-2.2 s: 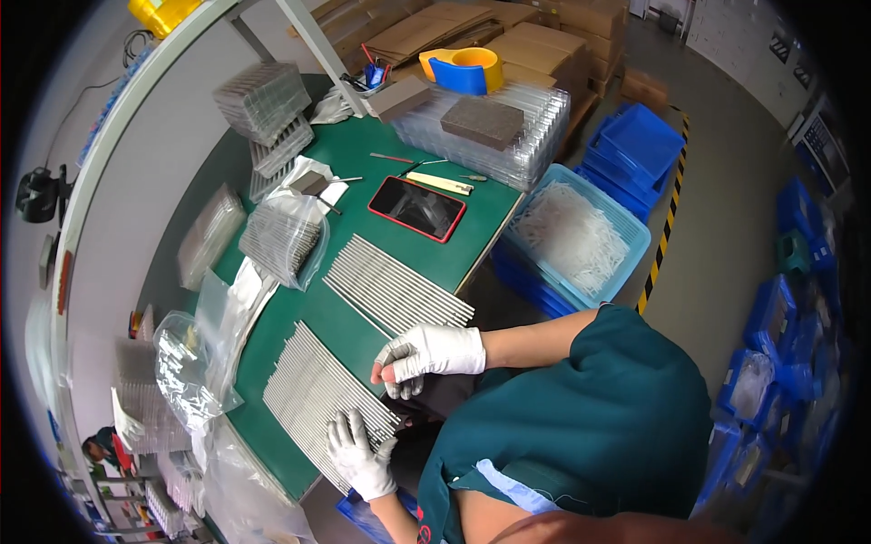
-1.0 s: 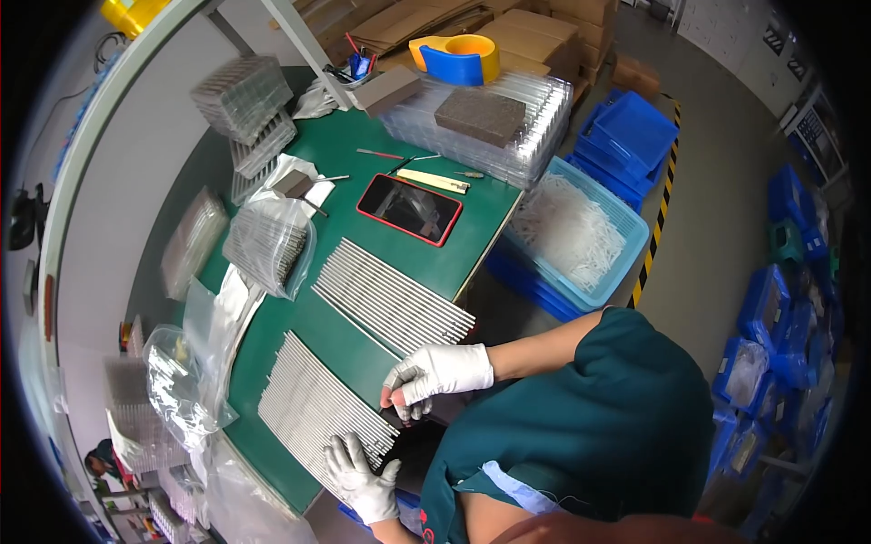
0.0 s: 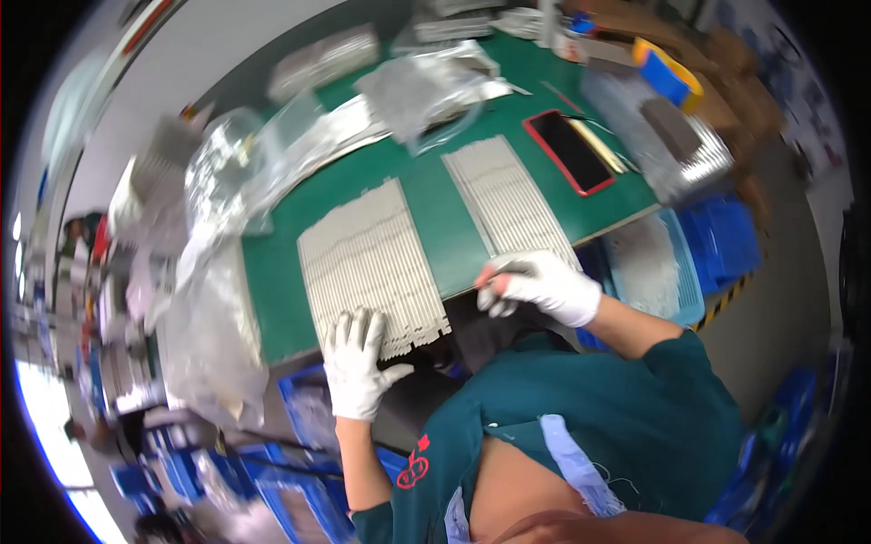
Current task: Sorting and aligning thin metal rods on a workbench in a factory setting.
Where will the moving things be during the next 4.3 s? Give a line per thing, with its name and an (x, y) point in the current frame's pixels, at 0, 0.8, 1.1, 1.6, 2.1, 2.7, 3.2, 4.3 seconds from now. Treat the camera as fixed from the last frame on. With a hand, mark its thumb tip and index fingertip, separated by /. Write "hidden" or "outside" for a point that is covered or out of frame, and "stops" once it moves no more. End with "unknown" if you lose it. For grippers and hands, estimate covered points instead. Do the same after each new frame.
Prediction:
small batch of thin metal rods: (508, 207) (508, 207) (508, 207) (508, 207) (508, 207) (508, 207) (500, 218) (459, 242)
small metal hand tool: (504, 272) (343, 173) (340, 186) hidden hidden (516, 193) (495, 243) hidden
left hand: (405, 370)/(375, 316) (453, 364)/(430, 308) (458, 353)/(437, 297) (392, 375)/(356, 323) (395, 373)/(361, 319) (428, 359)/(391, 304) (470, 339)/(446, 286) (472, 339)/(450, 285)
right hand: (493, 281)/(477, 286) (342, 170)/(339, 179) (339, 179)/(336, 190) (294, 207)/(291, 218) (280, 203)/(281, 207) (520, 193)/(516, 188) (497, 251)/(494, 242) (370, 162)/(367, 172)

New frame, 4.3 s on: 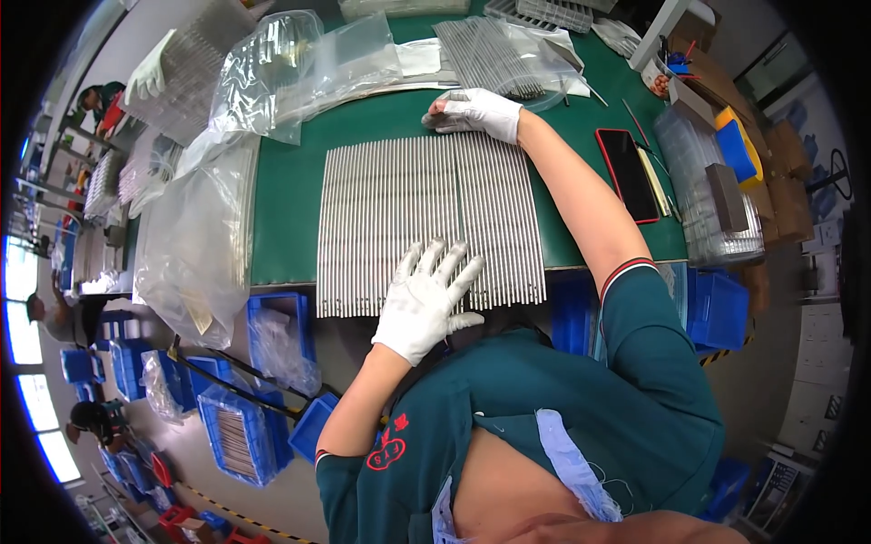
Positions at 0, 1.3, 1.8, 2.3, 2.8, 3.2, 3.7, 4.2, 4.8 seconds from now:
large batch of thin metal rods: (389, 223) (390, 223) (393, 224) (401, 237) (402, 226) (411, 222) (407, 216) (388, 218) (395, 222)
small batch of thin metal rods: (499, 218) (498, 217) (502, 220) (499, 237) (490, 233) (490, 226) (483, 230) (465, 234) (466, 231)
left hand: (478, 318)/(477, 257) (528, 315)/(546, 270) (513, 315)/(530, 264) (501, 309)/(523, 263) (514, 306)/(539, 264) (523, 304)/(540, 250) (378, 239)/(348, 195) (331, 220)/(305, 205) (344, 216)/(309, 203)
right hand: (438, 103)/(430, 112) (473, 104)/(464, 109) (445, 111)/(436, 117) (448, 135)/(442, 129) (465, 129)/(465, 123) (464, 122)/(461, 117) (471, 119)/(468, 113) (459, 120)/(457, 117) (450, 134)/(449, 134)

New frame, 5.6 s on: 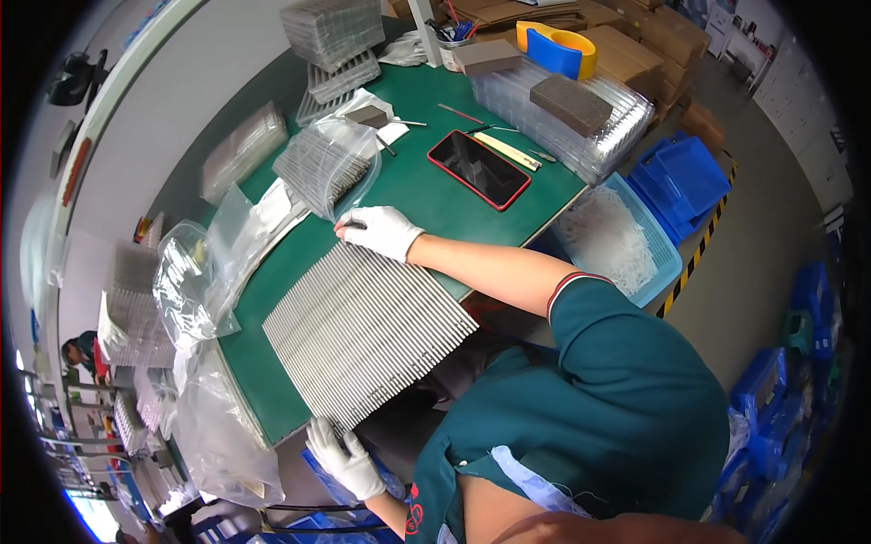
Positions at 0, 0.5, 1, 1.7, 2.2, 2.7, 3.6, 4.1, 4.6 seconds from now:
left hand: (346, 432)/(318, 422) (412, 449)/(391, 453) (417, 442)/(422, 442) (373, 423)/(363, 424) (406, 436)/(406, 434) (366, 422)/(357, 432) (382, 416)/(354, 418) (374, 422)/(359, 424) (376, 425)/(370, 423)
right hand: (341, 234)/(341, 229) (342, 235)/(341, 229) (341, 234)/(341, 230) (348, 215)/(345, 212) stops

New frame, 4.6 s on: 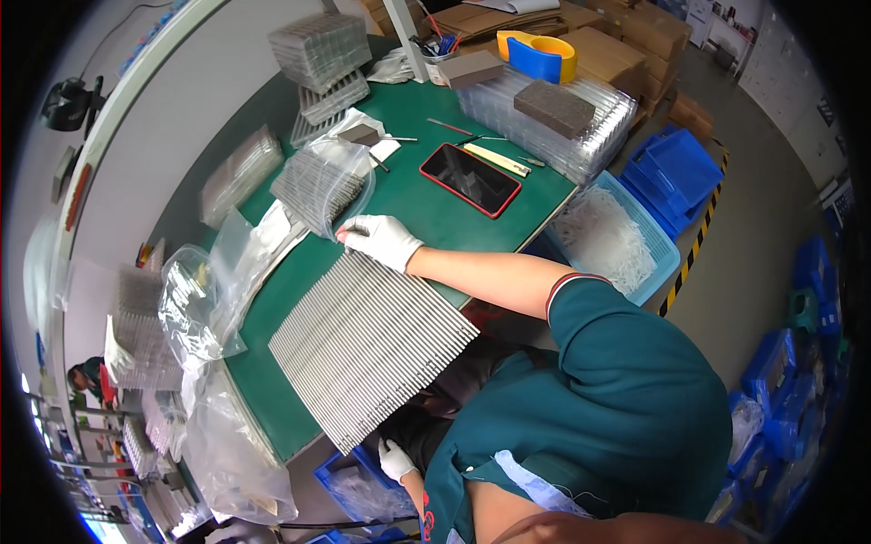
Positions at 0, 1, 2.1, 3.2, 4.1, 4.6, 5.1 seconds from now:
small metal hand tool: (354, 231) (355, 230) (351, 233) (349, 230) (431, 246) (418, 238) (292, 194)
left hand: (387, 440)/(380, 439) (333, 495)/(317, 495) (321, 496)/(295, 494) (321, 533)/(313, 517) (453, 390)/(406, 351) unknown
right hand: (342, 237)/(339, 236) (342, 235)/(341, 235) (338, 237)/(339, 238) (340, 236)/(336, 233) (428, 256)/(422, 244) (414, 248)/(416, 239) (296, 205)/(288, 196)

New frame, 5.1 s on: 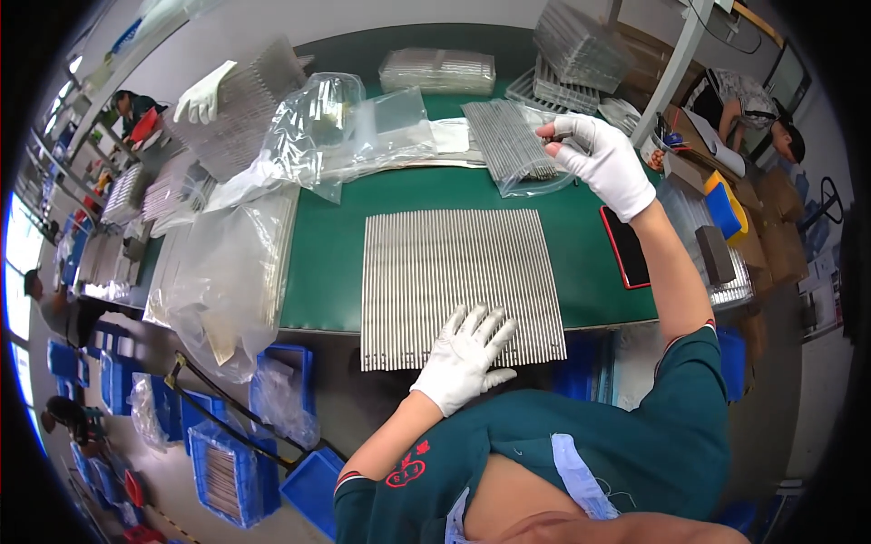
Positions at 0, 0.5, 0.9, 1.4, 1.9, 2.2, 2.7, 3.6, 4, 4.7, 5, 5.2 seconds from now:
small metal hand tool: (554, 137) (473, 24) hidden hidden hidden hidden hidden hidden hidden hidden hidden hidden
left hand: (512, 372)/(511, 319) (391, 346)/(356, 306) (397, 292)/(377, 263) (399, 293)/(382, 265) (393, 295)/(379, 266) (384, 290)/(371, 262) (365, 288)/(356, 260) (366, 286)/(358, 259) (366, 287)/(359, 260) (375, 283)/(366, 256) unknown
right hand: (551, 148)/(546, 134) (468, 32)/(465, 21) outside outside outside outside (667, 251)/(667, 250) (638, 225)/(641, 223) (635, 222)/(638, 220) (644, 211)/(647, 206) (615, 210)/(618, 209) (590, 266)/(588, 257)

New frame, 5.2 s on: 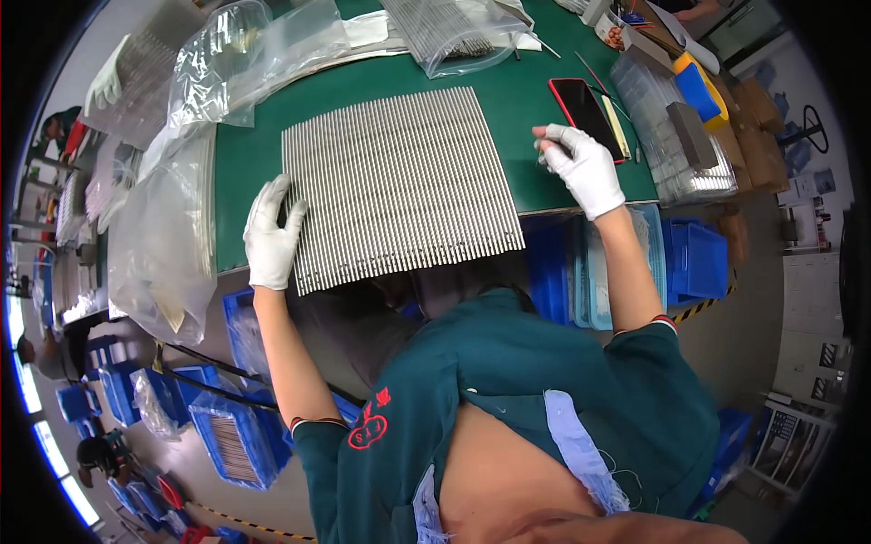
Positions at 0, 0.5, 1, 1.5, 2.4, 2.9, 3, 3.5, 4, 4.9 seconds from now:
small batch of thin metal rods: (468, 170) (470, 164) (474, 164) (479, 164) (469, 166) (455, 189) (455, 189) (455, 189) (485, 165) (489, 163)
left hand: (301, 204)/(285, 179) (490, 229)/(490, 185) (507, 205)/(498, 162) (510, 204)/(502, 161) (519, 202)/(516, 161) (537, 178)/(525, 149) (541, 175)/(529, 147) (545, 189)/(521, 176) (508, 207)/(503, 160) (517, 204)/(513, 157)
right hand: (543, 145)/(539, 135) (530, 176)/(542, 171) (533, 182)/(539, 175) (538, 188)/(541, 181) (541, 241)/(541, 234) (553, 199)/(548, 190) (558, 190)/(552, 182) (562, 211)/(560, 203) (535, 247)/(537, 239) (536, 239)/(541, 231)

